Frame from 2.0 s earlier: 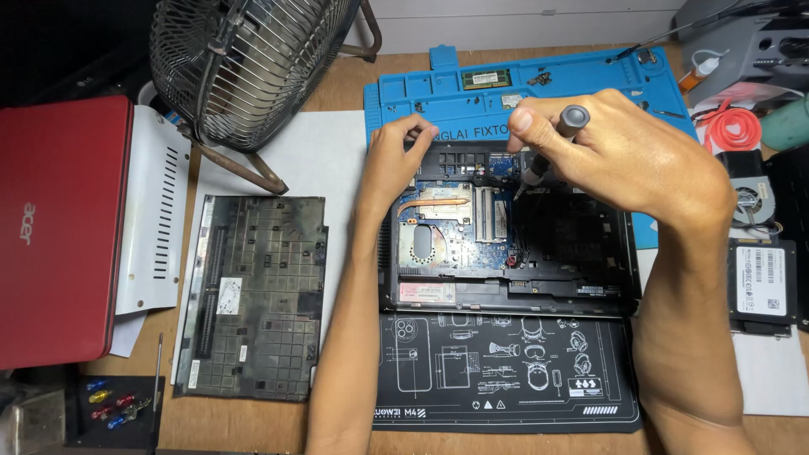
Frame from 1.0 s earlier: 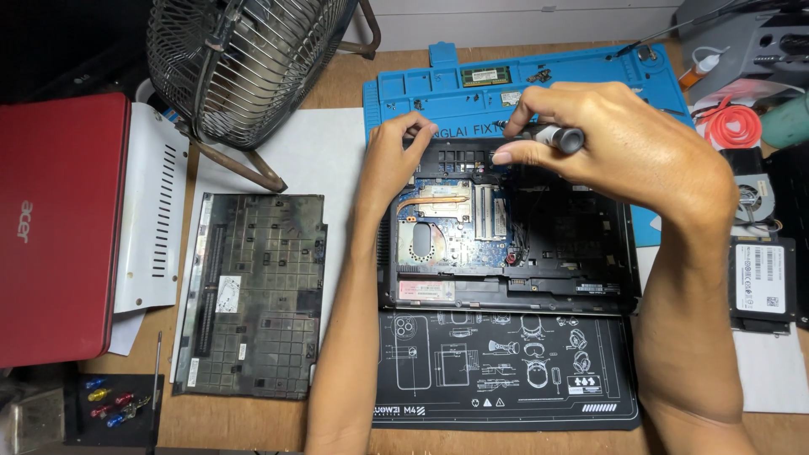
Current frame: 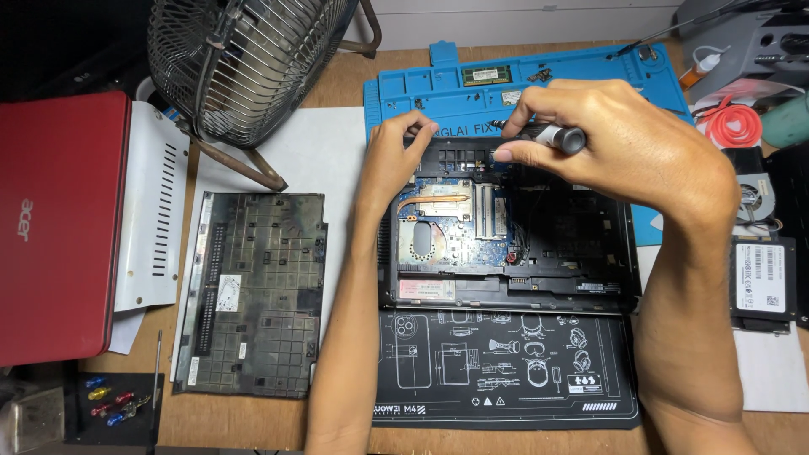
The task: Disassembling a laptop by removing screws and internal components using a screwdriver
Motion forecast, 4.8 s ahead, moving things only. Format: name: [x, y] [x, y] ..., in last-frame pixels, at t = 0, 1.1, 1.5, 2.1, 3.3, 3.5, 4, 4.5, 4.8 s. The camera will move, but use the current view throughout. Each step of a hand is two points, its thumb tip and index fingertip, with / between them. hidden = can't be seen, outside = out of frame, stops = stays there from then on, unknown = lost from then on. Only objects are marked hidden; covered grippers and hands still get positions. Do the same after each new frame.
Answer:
black and white precision screwdriver: [541, 133] [545, 136] [545, 136] [547, 126] [544, 119] [560, 113] [603, 78] [573, 103] [574, 101]
right hand: [502, 161]/[510, 142] [512, 165]/[516, 141] [516, 165]/[518, 142] [537, 152]/[520, 134] [524, 143]/[519, 131] [528, 133]/[529, 121] [569, 89]/[577, 76] [558, 116]/[562, 105] [558, 115]/[562, 104]

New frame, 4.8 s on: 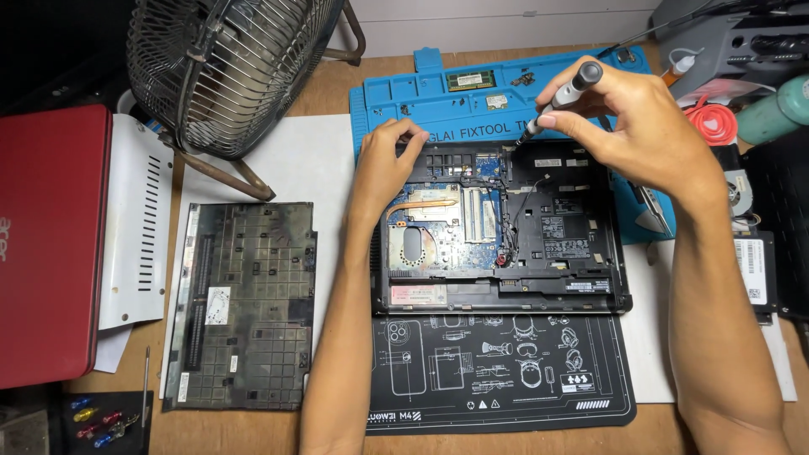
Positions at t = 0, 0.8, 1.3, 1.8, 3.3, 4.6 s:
black and white precision screwdriver: [555, 105] [554, 104] [552, 104] [543, 107] [536, 106] [534, 104]
right hand: [540, 119]/[543, 108] [539, 118]/[541, 107] [539, 114]/[541, 104] [530, 116]/[533, 110] [525, 126]/[535, 57] [512, 123]/[541, 104]

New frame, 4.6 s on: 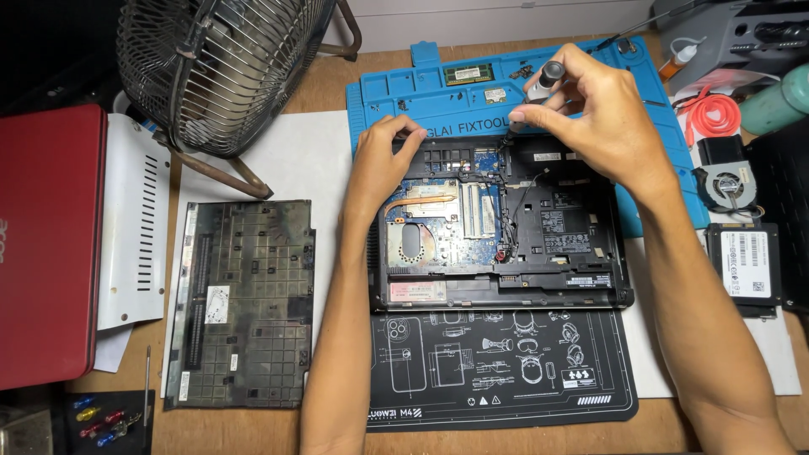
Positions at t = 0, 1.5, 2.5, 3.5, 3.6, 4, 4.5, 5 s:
left hand: [421, 131]/[425, 141] [476, 136]/[472, 140] [539, 123]/[528, 129] [525, 125]/[525, 126] [526, 125]/[527, 124] [525, 126]/[528, 119] [536, 128]/[511, 125] [536, 126]/[511, 125]
right hand: [510, 117]/[539, 97] [521, 106]/[548, 93] [520, 105]/[526, 88] [524, 93]/[550, 72] [524, 92]/[551, 73] [525, 91]/[552, 75] [525, 97]/[548, 79] [523, 93]/[531, 82]

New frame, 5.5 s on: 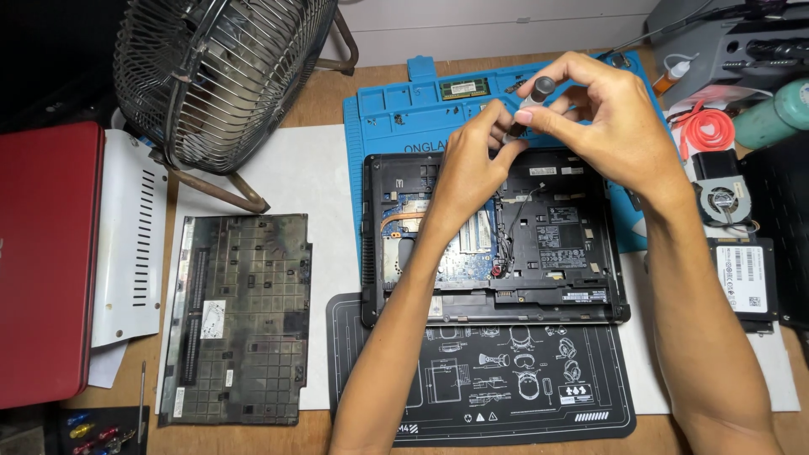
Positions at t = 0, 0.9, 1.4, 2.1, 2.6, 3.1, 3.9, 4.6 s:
left hand: [525, 144]/[509, 139] [513, 143]/[531, 120] [526, 140]/[522, 137] [529, 144]/[513, 138] [533, 144]/[516, 137] [534, 144]/[524, 143] [538, 136]/[511, 135] [521, 140]/[526, 127]

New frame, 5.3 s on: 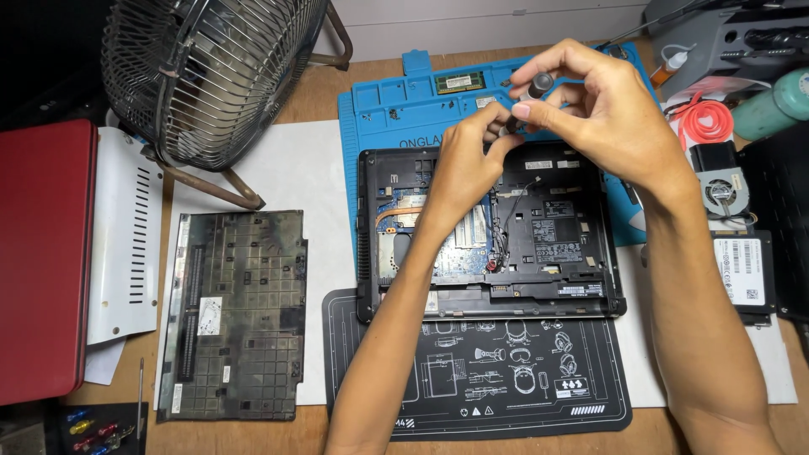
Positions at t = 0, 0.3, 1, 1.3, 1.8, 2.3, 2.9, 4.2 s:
left hand: [523, 137]/[516, 135] [511, 140]/[521, 125] [516, 138]/[520, 128] [513, 135]/[518, 129] [519, 136]/[521, 133] [516, 138]/[518, 132] [517, 138]/[511, 134] [502, 152]/[488, 153]

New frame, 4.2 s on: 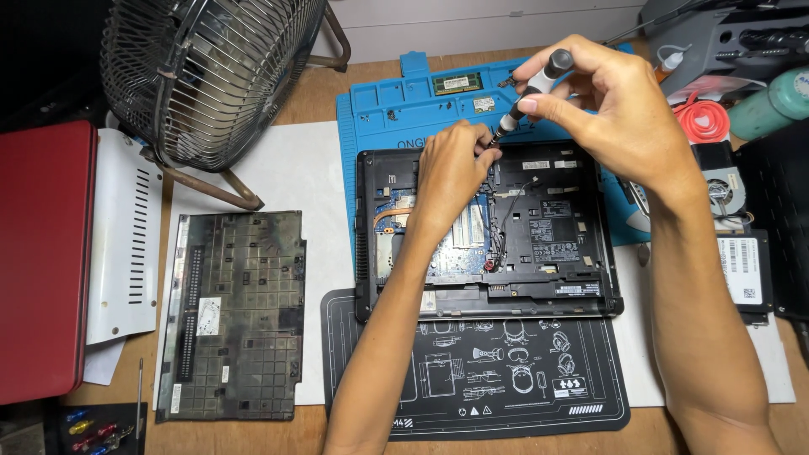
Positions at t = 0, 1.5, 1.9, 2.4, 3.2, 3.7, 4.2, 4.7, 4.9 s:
black and white precision screwdriver: [526, 100] [549, 85] [560, 77] [568, 72] [575, 67] [578, 68] [578, 66] [586, 65] [605, 78]
left hand: [499, 152]/[486, 154] [509, 145]/[493, 152] [518, 145]/[503, 151] [520, 142]/[505, 150] [518, 142]/[515, 129] [514, 136]/[512, 127] [512, 131]/[505, 139] [476, 111]/[472, 122] [459, 107]/[460, 120]
right hand: [519, 104]/[521, 84] [549, 81]/[553, 56] [554, 73]/[567, 45] [561, 61]/[575, 38] [572, 53]/[591, 29] [573, 53]/[592, 29] [578, 50]/[589, 30] [597, 33]/[595, 23] [611, 20]/[608, 35]

